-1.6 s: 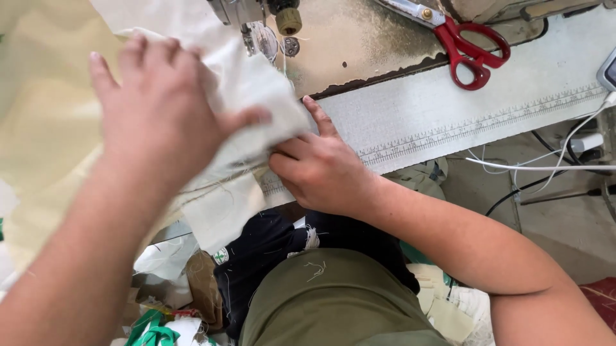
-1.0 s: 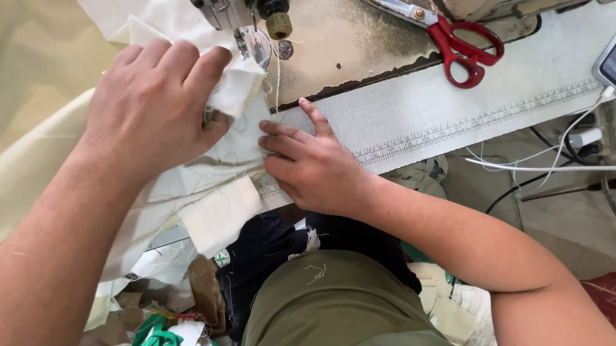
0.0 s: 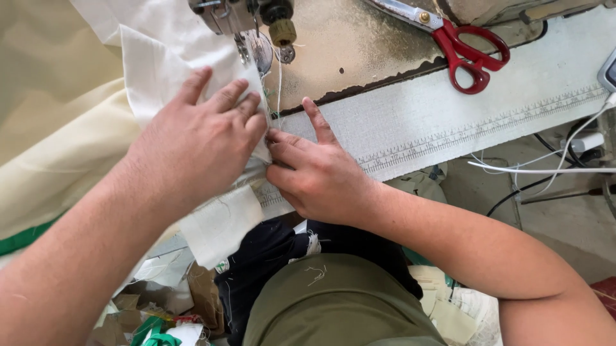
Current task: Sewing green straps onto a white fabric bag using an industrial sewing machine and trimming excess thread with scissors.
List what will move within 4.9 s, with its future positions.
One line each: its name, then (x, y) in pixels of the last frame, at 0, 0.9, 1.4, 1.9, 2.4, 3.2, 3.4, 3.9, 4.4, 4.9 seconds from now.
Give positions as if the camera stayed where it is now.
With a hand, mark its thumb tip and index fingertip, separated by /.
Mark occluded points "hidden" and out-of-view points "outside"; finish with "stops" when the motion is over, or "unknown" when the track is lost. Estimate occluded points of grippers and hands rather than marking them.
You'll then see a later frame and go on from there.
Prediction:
white and cream fabric bag with green straps: (116, 111) (106, 114) (115, 112) (102, 107) (108, 123) (79, 109) (105, 112) (82, 116) (103, 114) (98, 113)
left hand: (251, 146)/(263, 113) (241, 126)/(251, 106) (237, 127)/(247, 109) (236, 109)/(238, 81) (257, 174)/(211, 148) (214, 95)/(230, 62) (240, 113)/(246, 99) (221, 42)/(187, 79) (236, 115)/(246, 91) (232, 118)/(252, 97)
right hand: (278, 171)/(281, 177) (268, 168)/(262, 148) (270, 163)/(276, 157) (257, 145)/(257, 140) (258, 149)/(261, 150) (260, 154)/(264, 155) (261, 154)/(264, 155) (260, 153)/(261, 156) (260, 153)/(265, 154) (263, 160)/(264, 157)

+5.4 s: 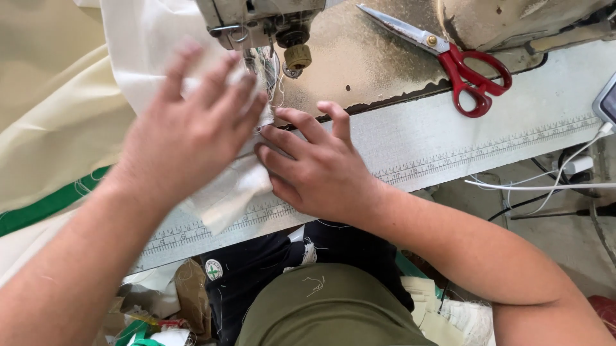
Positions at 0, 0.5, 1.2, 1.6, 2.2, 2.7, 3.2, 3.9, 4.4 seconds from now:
white and cream fabric bag with green straps: (111, 115) (114, 126) (115, 123) (119, 114) (57, 89) (103, 126) (110, 122) (111, 102) (106, 105)
left hand: (242, 121)/(263, 97) (237, 117)/(246, 103) (253, 117)/(255, 111) (249, 118)/(253, 101) (188, 117)/(207, 106) (245, 102)/(252, 94) (261, 129)/(249, 117) (246, 88)/(244, 91) (253, 105)/(243, 97)
right hand: (264, 168)/(265, 154) (271, 161)/(271, 154) (268, 162)/(278, 158) (265, 165)/(273, 154) (264, 170)/(270, 159) (268, 167)/(270, 156) (274, 166)/(279, 164) (268, 153)/(267, 140) (269, 149)/(270, 141)

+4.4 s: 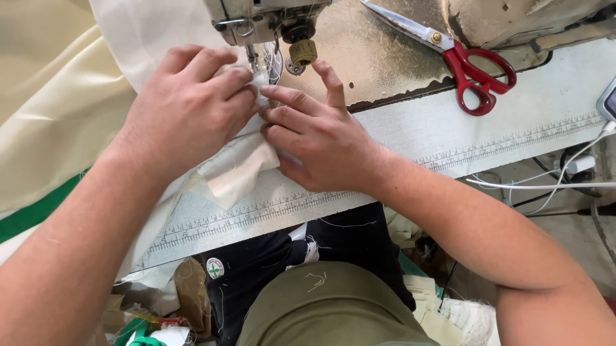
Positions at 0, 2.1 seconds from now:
white and cream fabric bag with green straps: (111, 101) (87, 109)
left hand: (257, 101)/(247, 94) (247, 78)/(214, 50)
right hand: (273, 146)/(274, 138) (525, 290)/(484, 258)

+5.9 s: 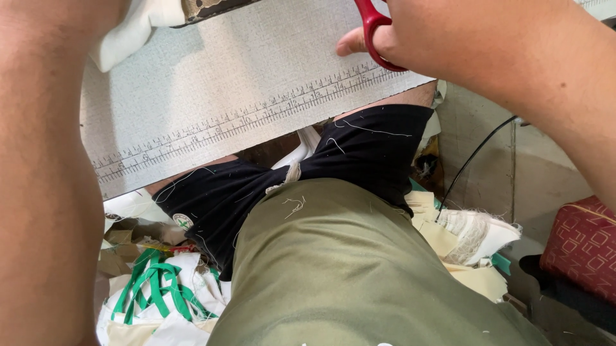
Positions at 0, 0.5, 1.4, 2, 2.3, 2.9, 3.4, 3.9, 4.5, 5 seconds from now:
white and cream fabric bag with green straps: hidden (134, 32) outside outside outside outside outside outside (75, 68) (47, 99)

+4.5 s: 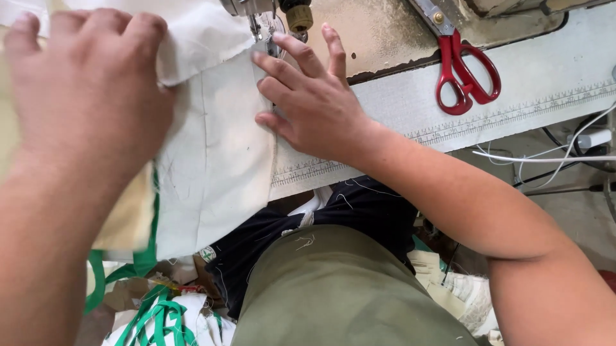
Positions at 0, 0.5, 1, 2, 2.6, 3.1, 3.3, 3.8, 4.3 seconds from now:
white and cream fabric bag with green straps: (178, 120) (158, 138) (151, 149) (91, 105) (99, 126) (167, 162) stops
right hand: (257, 120)/(263, 91) (250, 81)/(215, 58) (232, 99)/(206, 64) (230, 138)/(244, 82) (244, 110)/(298, 36) (223, 85)/(224, 80) (219, 89)/(223, 76) (214, 97)/(223, 57) (259, 101)/(277, 66)

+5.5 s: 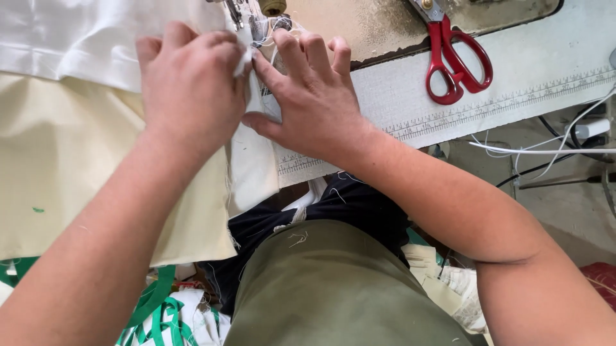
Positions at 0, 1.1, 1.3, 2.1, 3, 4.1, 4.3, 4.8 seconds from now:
white and cream fabric bag with green straps: (120, 120) (90, 112) (92, 114) (123, 118) (170, 146) (135, 126) stops
left hand: (246, 63)/(231, 63) (215, 17)/(213, 34) (216, 17)/(209, 35) (234, 72)/(232, 71) (205, 13)/(196, 22) (240, 70)/(240, 71) (237, 75)/(243, 72) (236, 69)/(243, 65)
right hand: (247, 122)/(256, 53) (259, 45)/(263, 35) (279, 94)/(286, 103) (249, 101)/(256, 73) (227, 100)/(215, 52) (275, 81)/(269, 67) (274, 25)/(245, 13) outside

